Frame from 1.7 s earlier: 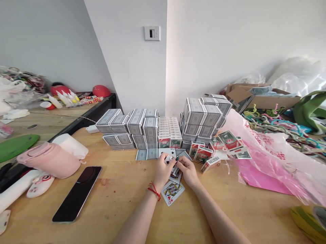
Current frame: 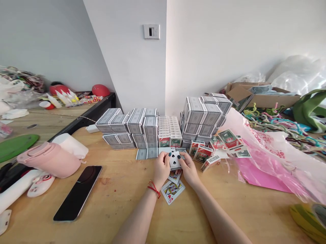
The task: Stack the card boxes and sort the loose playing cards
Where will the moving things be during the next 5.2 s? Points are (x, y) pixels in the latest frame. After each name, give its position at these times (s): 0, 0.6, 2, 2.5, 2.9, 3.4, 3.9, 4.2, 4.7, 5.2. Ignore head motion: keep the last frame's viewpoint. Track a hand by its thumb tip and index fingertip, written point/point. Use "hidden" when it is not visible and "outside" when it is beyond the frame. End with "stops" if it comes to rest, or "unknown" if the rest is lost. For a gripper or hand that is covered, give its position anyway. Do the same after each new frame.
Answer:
folded spade playing card: (174, 160) (174, 162) (173, 162) (173, 163) (173, 165) (174, 165) (174, 167) (173, 168) (172, 163) (172, 164)
right hand: (178, 157)/(177, 156) (179, 158)/(180, 161) (177, 159)/(176, 158) (177, 160)/(177, 159) (176, 161)/(177, 159) (177, 161)/(179, 161) (176, 159)/(174, 162) (177, 162)/(174, 167) (176, 160)/(172, 163) (174, 161)/(169, 163)

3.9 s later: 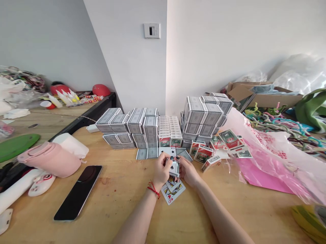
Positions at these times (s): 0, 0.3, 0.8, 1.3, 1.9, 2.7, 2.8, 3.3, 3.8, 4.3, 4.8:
left hand: (173, 160)/(172, 162) (172, 160)/(172, 162) (172, 157)/(174, 155) (172, 157)/(174, 158) (172, 156)/(175, 157) (174, 158)/(177, 160) stops

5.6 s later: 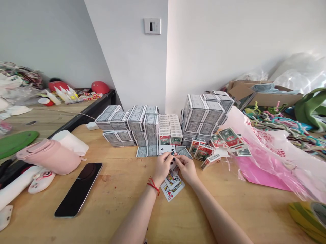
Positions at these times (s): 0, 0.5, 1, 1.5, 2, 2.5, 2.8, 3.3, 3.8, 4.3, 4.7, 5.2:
folded spade playing card: (173, 162) (172, 159) (174, 159) (177, 158) (175, 160) (178, 160) (176, 157) (180, 155) (178, 156) stops
left hand: (174, 155)/(178, 154) (173, 155)/(174, 155) (174, 154)/(174, 153) (173, 156)/(174, 147) (169, 155)/(173, 150) (174, 156)/(178, 153) (169, 154)/(171, 149) (174, 157)/(173, 154) (178, 165)/(178, 165) (177, 167)/(175, 169) stops
right hand: (175, 159)/(174, 161) (174, 159)/(174, 159) (176, 159)/(173, 156) (180, 156)/(176, 151) (180, 158)/(176, 155) (180, 158)/(175, 155) (183, 154)/(176, 153) (188, 151)/(183, 150) (184, 154)/(184, 153) (180, 157)/(179, 150) stops

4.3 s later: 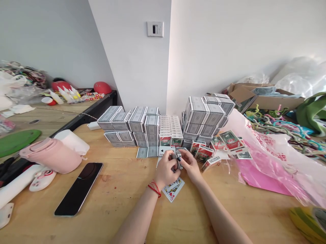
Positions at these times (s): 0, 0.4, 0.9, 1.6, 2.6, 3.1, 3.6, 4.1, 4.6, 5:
left hand: (177, 169)/(175, 171) (176, 170)/(174, 172) (176, 170)/(174, 173) (177, 170)/(176, 173) (178, 166)/(180, 166) (177, 158)/(177, 157) (176, 157)/(173, 154) (180, 165)/(178, 153) (179, 167)/(179, 153) (176, 164)/(180, 152)
right hand: (180, 159)/(179, 151) (178, 161)/(177, 152) (180, 160)/(177, 152) (180, 160)/(177, 153) (182, 157)/(187, 151) (177, 164)/(183, 153) (176, 162)/(183, 149) (185, 156)/(186, 147) (186, 157)/(182, 148) (183, 156)/(178, 156)

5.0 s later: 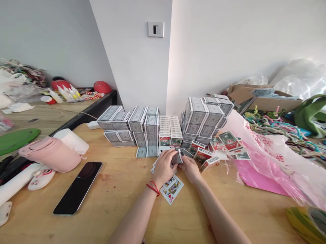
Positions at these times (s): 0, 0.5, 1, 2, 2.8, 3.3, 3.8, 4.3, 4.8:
left hand: (176, 164)/(179, 152) (174, 164)/(179, 153) (175, 164)/(181, 155) (173, 162)/(180, 156) (173, 164)/(179, 155) (176, 164)/(177, 151) (174, 159)/(175, 154) (173, 158)/(171, 162) (169, 154)/(169, 162)
right hand: (182, 156)/(178, 156) (182, 155)/(176, 157) (182, 156)/(178, 159) (181, 158)/(177, 152) (179, 159)/(175, 152) (178, 159)/(175, 152) (178, 160)/(177, 158) (172, 166)/(173, 165) (171, 165)/(172, 166)

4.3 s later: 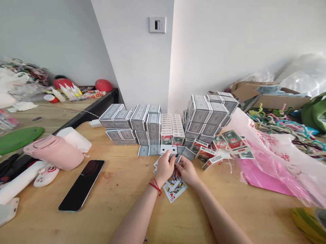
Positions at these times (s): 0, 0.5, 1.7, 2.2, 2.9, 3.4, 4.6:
folded spade playing card: (175, 159) (175, 159) (139, 149) (140, 149) stops
black-suit face playing cards: hidden hidden (170, 177) (170, 177) (170, 165) (177, 157) (173, 152)
left hand: (175, 156)/(174, 160) (171, 153)/(171, 160) (135, 146)/(135, 143) (142, 147)/(138, 145) (157, 152)/(157, 156) (166, 157)/(165, 160) (169, 155)/(167, 155)
right hand: (174, 164)/(175, 163) (173, 163)/(174, 164) (181, 157)/(179, 160) (180, 157)/(178, 160) (170, 169)/(172, 154) (180, 156)/(180, 153) (176, 159)/(176, 155)

